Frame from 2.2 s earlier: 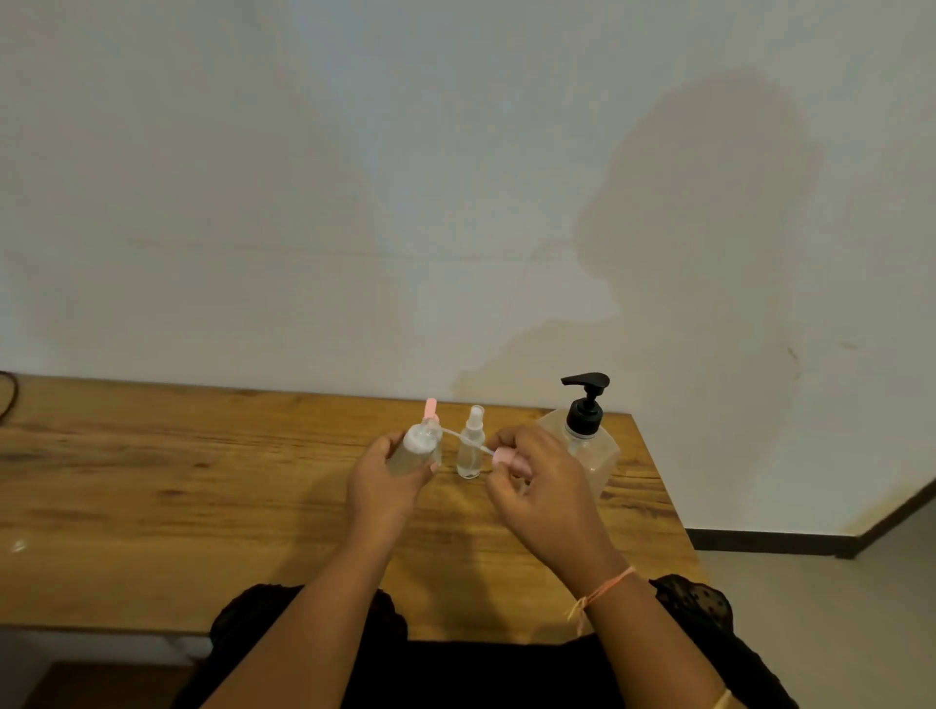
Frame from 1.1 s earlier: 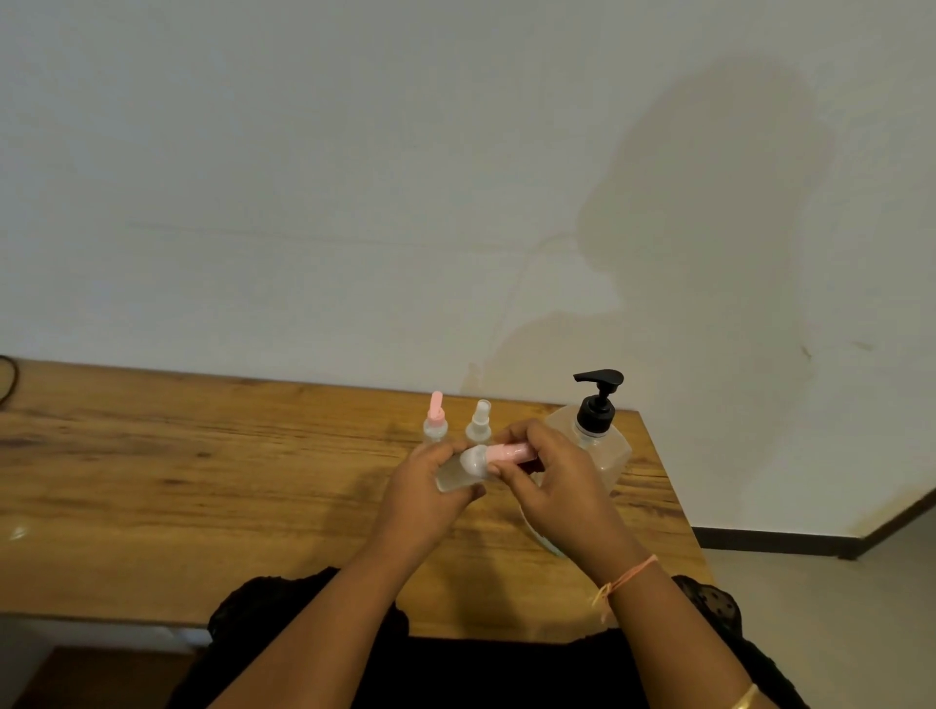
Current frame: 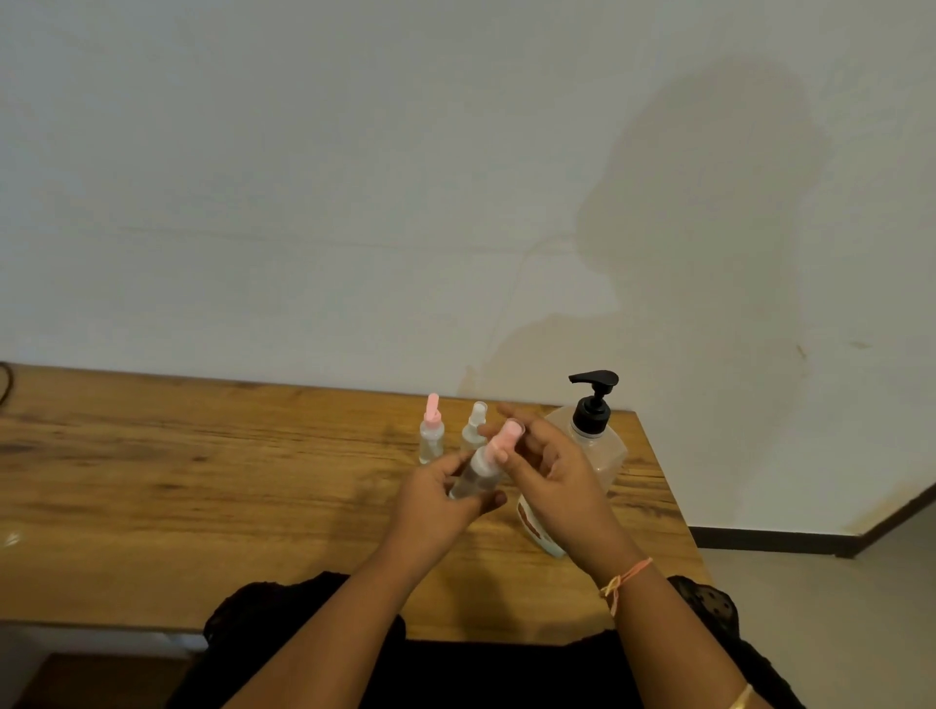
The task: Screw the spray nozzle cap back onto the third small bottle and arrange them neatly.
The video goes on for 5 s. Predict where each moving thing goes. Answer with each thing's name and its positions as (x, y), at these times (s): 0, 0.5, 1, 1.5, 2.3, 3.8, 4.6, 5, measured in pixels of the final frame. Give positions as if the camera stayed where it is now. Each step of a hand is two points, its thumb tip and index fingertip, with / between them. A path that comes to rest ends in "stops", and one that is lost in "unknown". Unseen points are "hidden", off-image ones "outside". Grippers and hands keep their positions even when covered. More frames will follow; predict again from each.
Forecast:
small clear spray bottle: (474, 477) (487, 488) (494, 496) (504, 508) (504, 516) (494, 519) (380, 460) (387, 440)
pink spray nozzle cap: (505, 440) (501, 430) (506, 433) (512, 435) (513, 437) (508, 443) (383, 427) (388, 412)
left hand: (511, 492)/(496, 446) (515, 490)/(508, 456) (518, 502)/(515, 471) (526, 507)/(528, 485) (524, 506)/(532, 493) (520, 505)/(529, 498) (403, 460)/(381, 443) (407, 439)/(387, 426)
right hand: (489, 448)/(489, 403) (486, 448)/(482, 419) (494, 446)/(485, 421) (502, 443)/(485, 429) (501, 437)/(481, 439) (493, 437)/(474, 449) (459, 481)/(461, 473) (460, 475)/(467, 459)

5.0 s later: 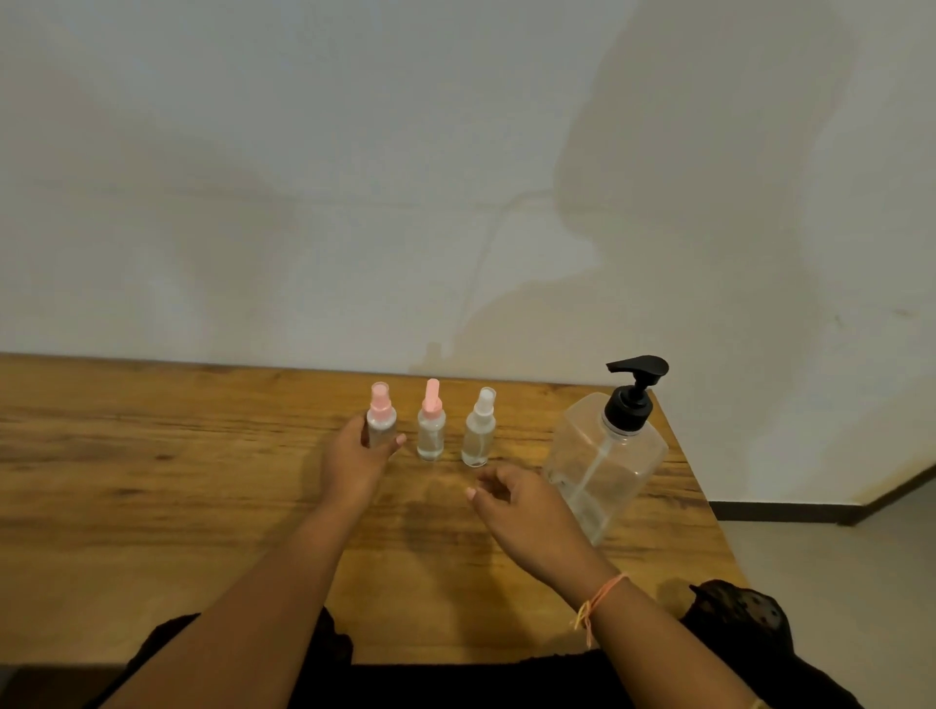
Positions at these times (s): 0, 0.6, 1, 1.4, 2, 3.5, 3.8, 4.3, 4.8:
small clear spray bottle: (380, 431) (382, 430) (384, 430) (384, 430) (404, 430) (417, 395) stops
pink spray nozzle cap: (380, 399) (380, 399) (382, 396) (382, 396) (403, 396) (416, 364) stops
small clear bottle with pink pump top: (430, 424) (430, 424) (430, 424) (430, 424) (431, 424) (442, 388) stops
small clear bottle with white spray top: (478, 430) (478, 430) (478, 430) (478, 430) (461, 424) (469, 384) stops
left hand: (403, 430)/(379, 414) (412, 449)/(377, 405) (390, 459)/(344, 401) (405, 443)/(359, 401) (422, 441)/(398, 400) (438, 403)/(416, 378) (439, 405)/(406, 364) (437, 443)/(401, 395) (517, 491)/(486, 417)
right hand: (467, 476)/(474, 454) (470, 477)/(475, 456) (479, 469)/(487, 436) (462, 452)/(506, 402) (445, 450)/(460, 395) (449, 391)/(467, 363) (450, 396)/(472, 361) (477, 446)/(478, 404) (539, 507)/(514, 494)

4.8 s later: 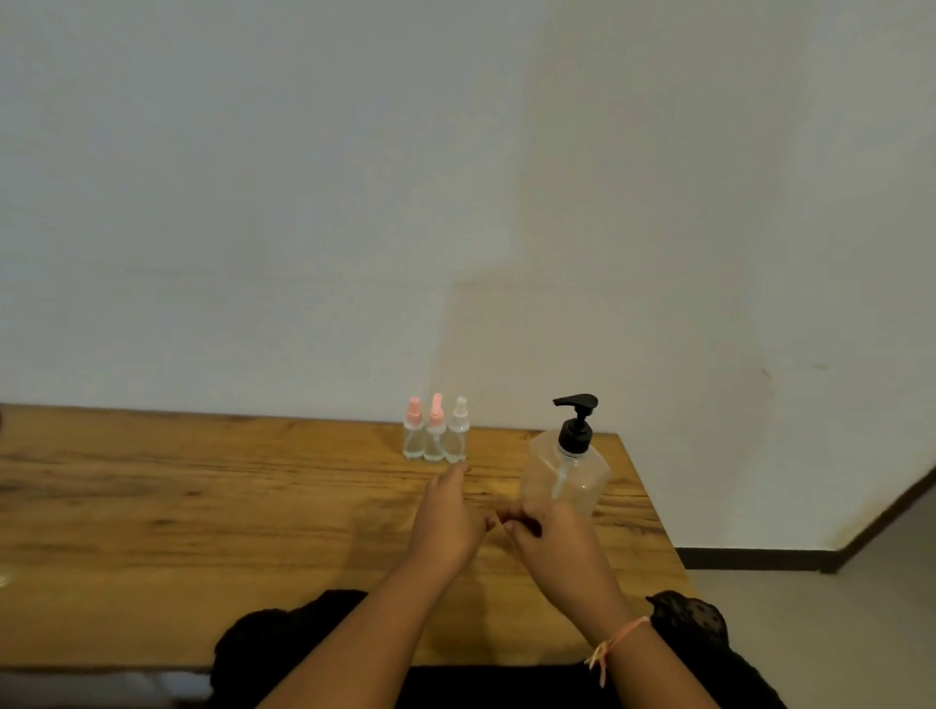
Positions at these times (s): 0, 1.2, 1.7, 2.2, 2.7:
large clear bottle with black pump: (563, 475) (540, 456) (528, 438) stops
left hand: (494, 510)/(469, 450) (542, 467)/(516, 421) (524, 451)/(499, 405) stops
right hand: (509, 516)/(490, 508) (531, 465)/(560, 437) (523, 445)/(549, 417) stops

